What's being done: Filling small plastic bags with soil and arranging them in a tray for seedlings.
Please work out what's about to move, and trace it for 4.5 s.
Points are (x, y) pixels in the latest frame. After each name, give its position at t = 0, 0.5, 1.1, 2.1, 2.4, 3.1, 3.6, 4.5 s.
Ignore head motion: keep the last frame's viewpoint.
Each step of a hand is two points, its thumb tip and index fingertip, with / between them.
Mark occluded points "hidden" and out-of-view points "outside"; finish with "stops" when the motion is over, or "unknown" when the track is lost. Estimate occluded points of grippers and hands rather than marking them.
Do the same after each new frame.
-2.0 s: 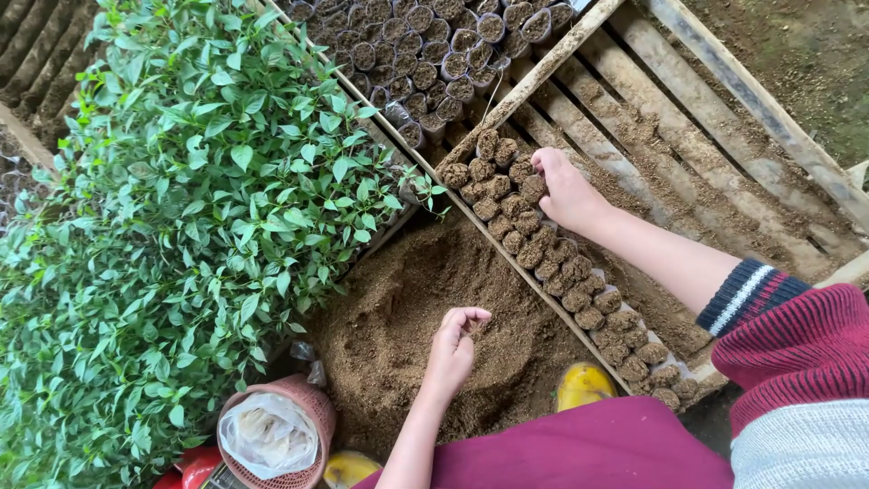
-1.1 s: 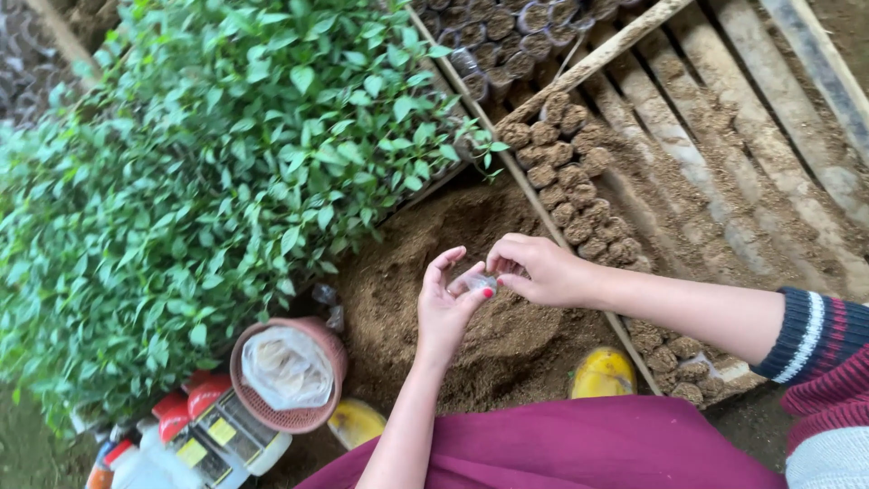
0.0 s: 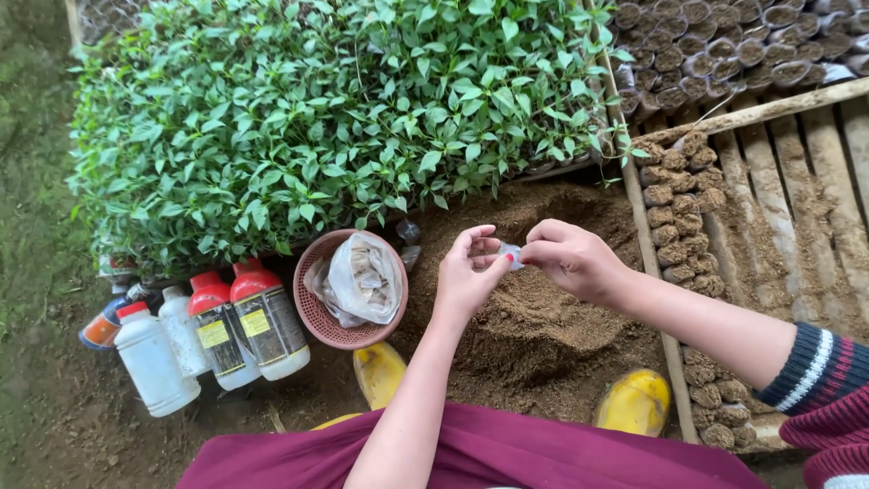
small clear plastic seedling bag: (511, 257) (475, 239) (485, 243) (500, 260) (500, 260) (505, 258) (502, 255) (497, 261)
left hand: (510, 259)/(492, 229) (460, 246)/(472, 248) (474, 250)/(482, 233) (498, 272)/(494, 263) (496, 272)/(498, 260) (502, 273)/(505, 251) (496, 266)/(503, 248) (500, 270)/(504, 260)
right hand: (528, 256)/(528, 262) (488, 265)/(485, 253) (522, 255)/(523, 258) (515, 184)/(511, 223) (511, 188)/(512, 230) (519, 211)/(521, 227) (514, 258)/(518, 259) (500, 209)/(502, 250)

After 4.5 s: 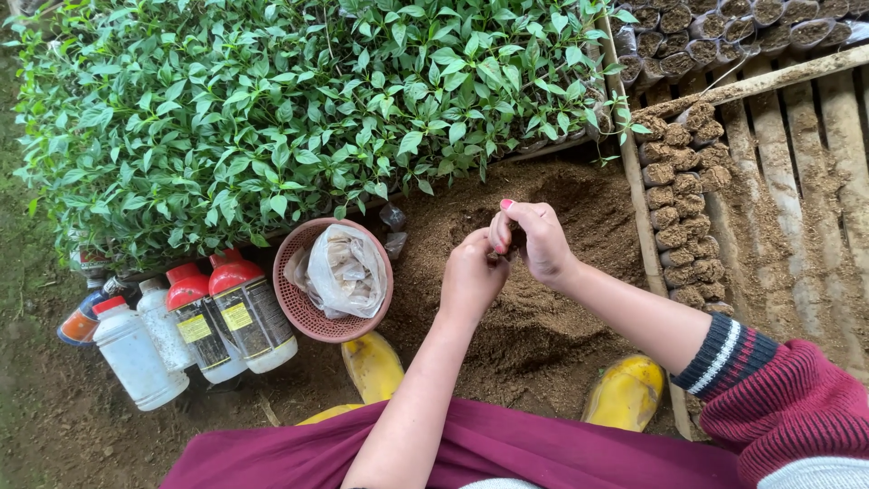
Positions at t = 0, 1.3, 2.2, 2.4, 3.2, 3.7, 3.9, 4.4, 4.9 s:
small clear plastic seedling bag: (497, 253) (499, 242) (494, 251) (495, 251) (508, 241) (513, 246) (501, 244) (491, 241) (493, 243)
left hand: (500, 262)/(504, 251) (491, 259)/(493, 229) (501, 262)/(500, 237) (502, 262)/(499, 236) (506, 258)/(507, 229) (513, 271)/(516, 233) (508, 264)/(503, 228) (503, 256)/(489, 225) (506, 261)/(494, 229)
right hand: (502, 200)/(504, 244) (546, 230)/(540, 203) (528, 258)/(507, 241) (530, 254)/(501, 238) (518, 245)/(515, 218) (523, 252)/(518, 209) (529, 245)/(519, 216) (529, 254)/(522, 234) (537, 236)/(524, 224)

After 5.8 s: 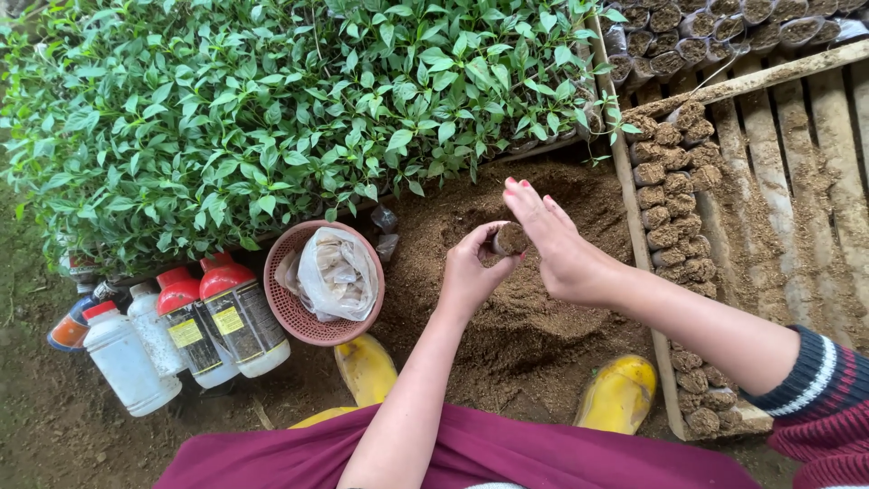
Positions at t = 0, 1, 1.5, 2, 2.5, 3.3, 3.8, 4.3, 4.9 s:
small clear plastic seedling bag: (509, 240) (533, 257) (710, 202) (687, 193) (694, 196) hidden hidden hidden hidden
small clear plastic seedling bag: (387, 246) (387, 246) (387, 246) (387, 246) (387, 246) (387, 246) (404, 229) (452, 223) (550, 246)
left hand: (515, 261)/(503, 228) (545, 279)/(543, 239) (582, 275)/(568, 299) (597, 301)/(589, 307) (593, 299)/(594, 286) (537, 265)/(534, 258) (494, 288)/(495, 284) (506, 281)/(513, 277) (538, 245)/(527, 249)
right hand: (572, 252)/(508, 192) (575, 264)/(564, 255) (720, 216)/(724, 193) (703, 211)/(701, 175) (707, 208)/(711, 185) (512, 237)/(521, 224) (422, 237)/(418, 239) (486, 236)/(474, 227) (581, 262)/(580, 239)

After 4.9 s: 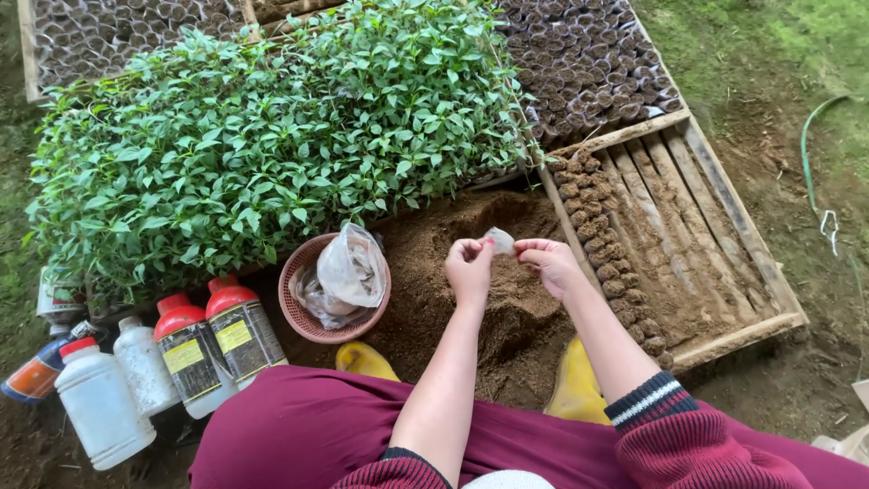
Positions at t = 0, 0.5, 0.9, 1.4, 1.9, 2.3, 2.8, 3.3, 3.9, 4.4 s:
small clear plastic seedling bag: (498, 242) (476, 232) (475, 236) (481, 241) (485, 248) (486, 248) (490, 246) (487, 243) stops
left hand: (489, 247)/(482, 251) (465, 241)/(472, 231) (468, 249)/(475, 238) (478, 255)/(485, 246) (485, 258)/(486, 253) (488, 259)/(487, 251) (487, 259)/(489, 247) (486, 255)/(489, 243) (486, 243)/(487, 231) (494, 255)/(490, 233)
right hand: (520, 260)/(516, 244) (515, 271)/(530, 262) (486, 289)/(492, 275) (514, 213)/(506, 226) (519, 193)/(509, 214) (517, 190)/(509, 217) (519, 190)/(511, 216) (518, 192)/(511, 210) (486, 242)/(491, 234) (493, 222)/(494, 218)

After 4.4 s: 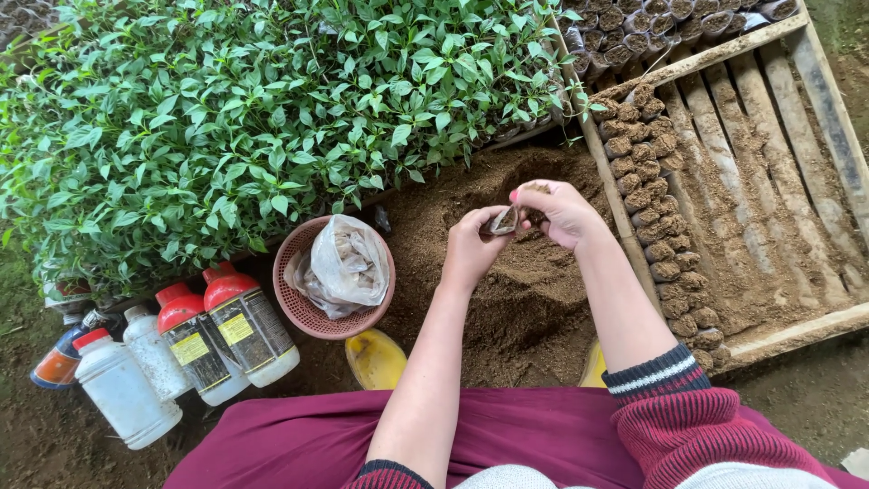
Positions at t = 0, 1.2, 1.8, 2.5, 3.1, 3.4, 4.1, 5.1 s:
small clear plastic seedling bag: (501, 221) (498, 220) (497, 223) (489, 217) (487, 219) (483, 220) (489, 220) (520, 227)
left hand: (514, 240)/(510, 213) (509, 231)/(506, 206) (513, 234)/(503, 207) (500, 230)/(491, 204) (496, 236)/(490, 207) (495, 235)/(491, 210) (500, 233)/(490, 207) (525, 253)/(522, 216)
right hand: (514, 200)/(516, 193) (498, 227)/(509, 210) (530, 152)/(524, 197) (501, 244)/(505, 233) (508, 208)/(509, 195) (485, 224)/(499, 210) (522, 154)/(516, 178) (575, 245)/(524, 185)

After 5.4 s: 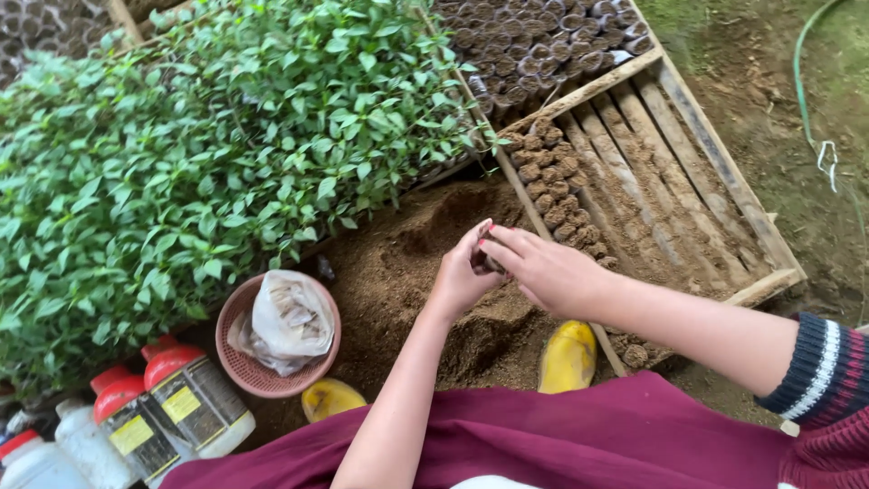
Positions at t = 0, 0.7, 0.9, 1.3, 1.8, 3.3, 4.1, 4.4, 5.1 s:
small clear plastic seedling bag: (487, 258) (602, 199) (580, 212) (579, 213) (579, 213) hidden hidden hidden hidden
small clear plastic seedling bag: hidden hidden hidden hidden hidden hidden hidden (331, 287) (449, 238)
left hand: (502, 276)/(487, 222) (529, 289)/(520, 255) (526, 297)/(523, 267) (528, 293)/(523, 265) (523, 293)/(522, 268) (472, 293)/(466, 280) (454, 297)/(460, 286) (456, 278)/(462, 263) (419, 221)/(430, 211)
right hand: (527, 278)/(486, 239) (613, 213)/(605, 192) (590, 222)/(581, 206) (596, 220)/(589, 197) (591, 218)/(592, 195) (363, 279)/(384, 274) (323, 314)/(323, 312) (341, 292)/(336, 285) (452, 229)/(445, 223)

